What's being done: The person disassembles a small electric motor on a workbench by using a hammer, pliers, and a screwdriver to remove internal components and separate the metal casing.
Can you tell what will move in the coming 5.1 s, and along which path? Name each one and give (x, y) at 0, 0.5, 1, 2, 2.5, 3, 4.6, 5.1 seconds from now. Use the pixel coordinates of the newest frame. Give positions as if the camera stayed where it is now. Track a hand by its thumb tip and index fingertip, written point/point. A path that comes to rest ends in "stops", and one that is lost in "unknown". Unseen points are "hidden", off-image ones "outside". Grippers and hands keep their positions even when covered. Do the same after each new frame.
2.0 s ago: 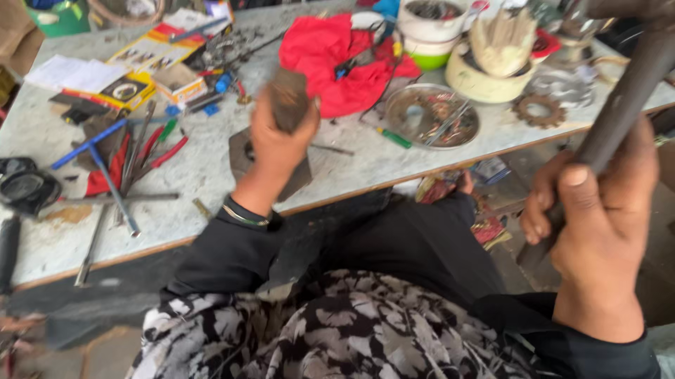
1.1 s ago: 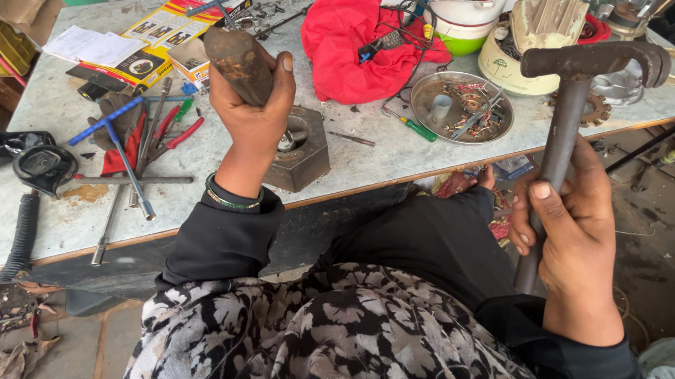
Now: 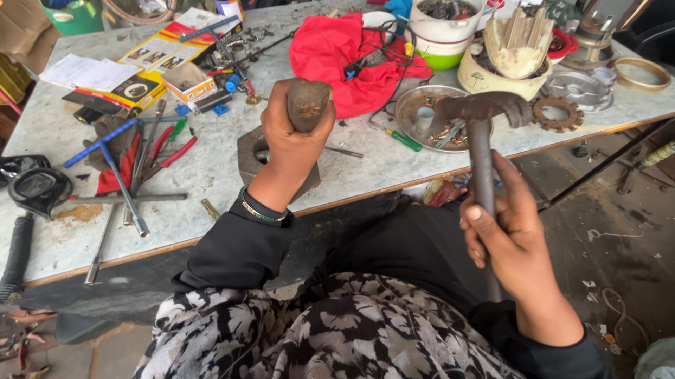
metal claw hammer: (481, 163) (581, 125) (604, 131) outside (482, 166) (531, 122) hidden hidden
large wooden-handled screwdriver: (306, 107) (326, 101) (301, 85) (300, 79) (338, 93) (331, 91) (345, 88) (296, 76)
left hand: (331, 98)/(309, 87) (345, 99)/(328, 81) (329, 79)/(302, 62) (325, 81)/(296, 53) (352, 101)/(340, 79) (347, 94)/(328, 64) (355, 98)/(344, 75) (323, 69)/(296, 47)
right hand: (473, 210)/(494, 155) (547, 207)/(564, 169) (546, 198)/(617, 125) (618, 181)/(588, 191) (489, 221)/(517, 161) (509, 176)/(556, 101) (622, 226)/(608, 209) unknown

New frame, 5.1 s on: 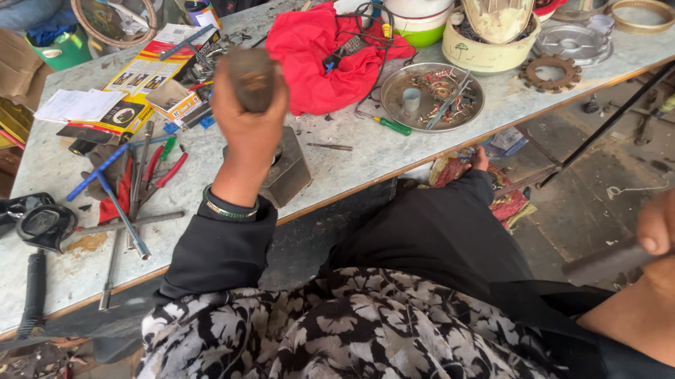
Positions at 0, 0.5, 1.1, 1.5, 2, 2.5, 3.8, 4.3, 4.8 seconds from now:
metal claw hammer: hidden (590, 259) (573, 247) (579, 239) (575, 239) (578, 238) hidden hidden (575, 262)
large wooden-handled screwdriver: (253, 82) (227, 96) (265, 84) (291, 84) (296, 86) (311, 91) (197, 79) (178, 96) (198, 93)
left hand: (280, 71)/(246, 53) (264, 109)/(205, 78) (299, 98)/(250, 65) (314, 105)/(281, 61) (319, 104)/(288, 62) (329, 111)/(300, 69) (231, 89)/(196, 73) (225, 99)/(179, 77) (242, 101)/(200, 75)

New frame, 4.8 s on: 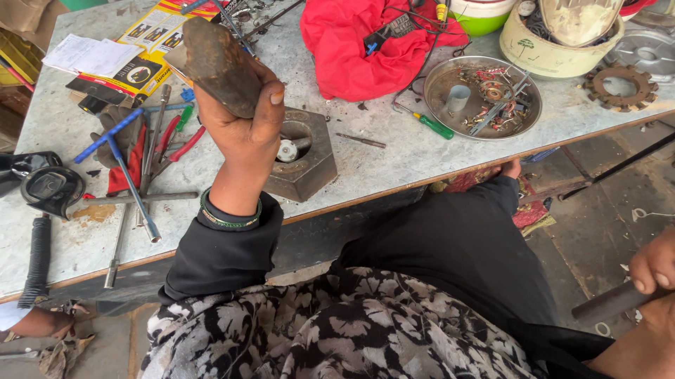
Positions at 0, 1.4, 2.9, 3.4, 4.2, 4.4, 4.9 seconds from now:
metal claw hammer: (617, 301) (554, 199) (446, 233) (434, 212) (370, 132) (414, 47) (394, 152)
large wooden-handled screwdriver: (224, 69) (423, 146) (396, 134) stops
small silver cylindrical motor: (287, 151) (287, 151) (284, 132) (288, 136) (288, 135) (289, 133) (292, 141)
left hand: (278, 87)/(229, 49) (425, 157)/(427, 137) (303, 148)/(292, 120) (301, 161)/(293, 130) (302, 154)/(291, 129) (301, 154)/(294, 128) (292, 155)/(298, 131)
right hand: outside (538, 217)/(579, 171) (438, 255)/(449, 222) (429, 235)/(430, 214) (371, 164)/(370, 133) (387, 122)/(398, 77) (399, 179)/(405, 145)

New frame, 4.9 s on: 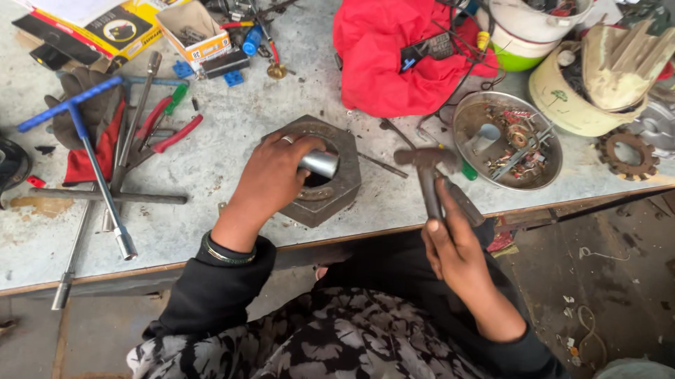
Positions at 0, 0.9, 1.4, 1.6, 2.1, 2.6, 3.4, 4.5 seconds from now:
metal claw hammer: (429, 192) (417, 216) (406, 179) (415, 176) (467, 129) (416, 174) (414, 182) (393, 184)
small silver cylindrical motor: (317, 163) (321, 152) (320, 146) (325, 147) (335, 141) (322, 146) (325, 145) (330, 138)
left hand: (306, 173)/(320, 148) (329, 172)/(332, 137) (327, 168)/(325, 132) (325, 136)/(327, 130) (339, 108)/(327, 119) (297, 166)/(286, 150) (316, 181)/(306, 152) (337, 109)/(341, 131)
right hand: (432, 225)/(441, 185) (421, 245)/(420, 203) (412, 216)/(412, 171) (420, 206)/(419, 163) (462, 200)/(474, 140) (421, 195)/(420, 164) (439, 198)/(446, 178) (395, 214)/(395, 191)

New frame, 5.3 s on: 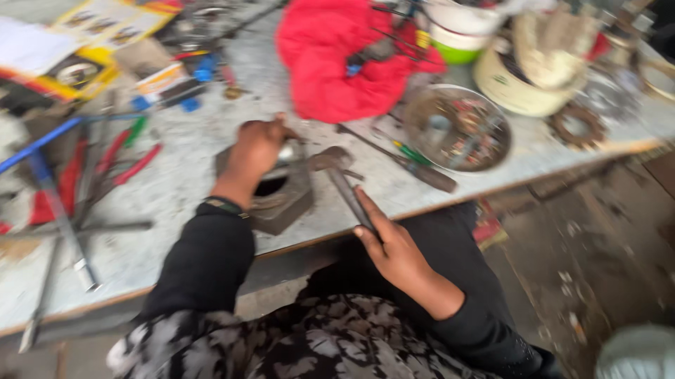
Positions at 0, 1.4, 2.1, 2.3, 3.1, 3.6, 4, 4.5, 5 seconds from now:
metal claw hammer: (348, 195) (357, 192) (356, 106) (321, 166) (531, 38) (519, 64) (383, 149) (394, 194) (337, 158)
left hand: (281, 118)/(293, 139) (286, 170)/(276, 144) (286, 174)/(276, 146) (287, 174)/(276, 147) (283, 173)/(273, 146) (282, 169)/(273, 140) (280, 170)/(271, 144) (286, 171)/(278, 139) (284, 169)/(276, 140)
right hand: (355, 232)/(362, 187) (362, 225)/(362, 185) (373, 184)/(374, 139) (336, 205)/(329, 164) (426, 140)/(426, 122) (391, 164)/(386, 141) (378, 200)/(385, 158) (393, 230)/(402, 194) (357, 204)/(354, 160)

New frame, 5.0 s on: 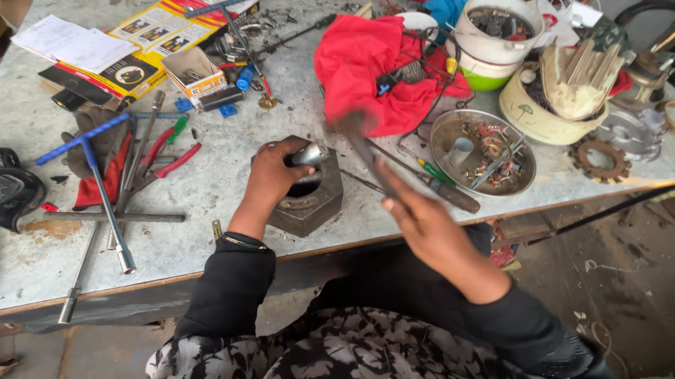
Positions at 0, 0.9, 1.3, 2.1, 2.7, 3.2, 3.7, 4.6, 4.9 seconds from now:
metal claw hammer: (369, 160) (356, 134) (335, 148) (360, 167) (427, 256) (412, 260) (408, 262) (402, 263) (401, 230)
right hand: (387, 205)/(386, 162) (375, 185)/(369, 147) (358, 194)/(352, 153) (367, 202)/(367, 163) (427, 288)/(439, 254) (416, 290)/(422, 256) (411, 290)/(417, 256) (408, 295)/(416, 258) (399, 257)/(405, 216)

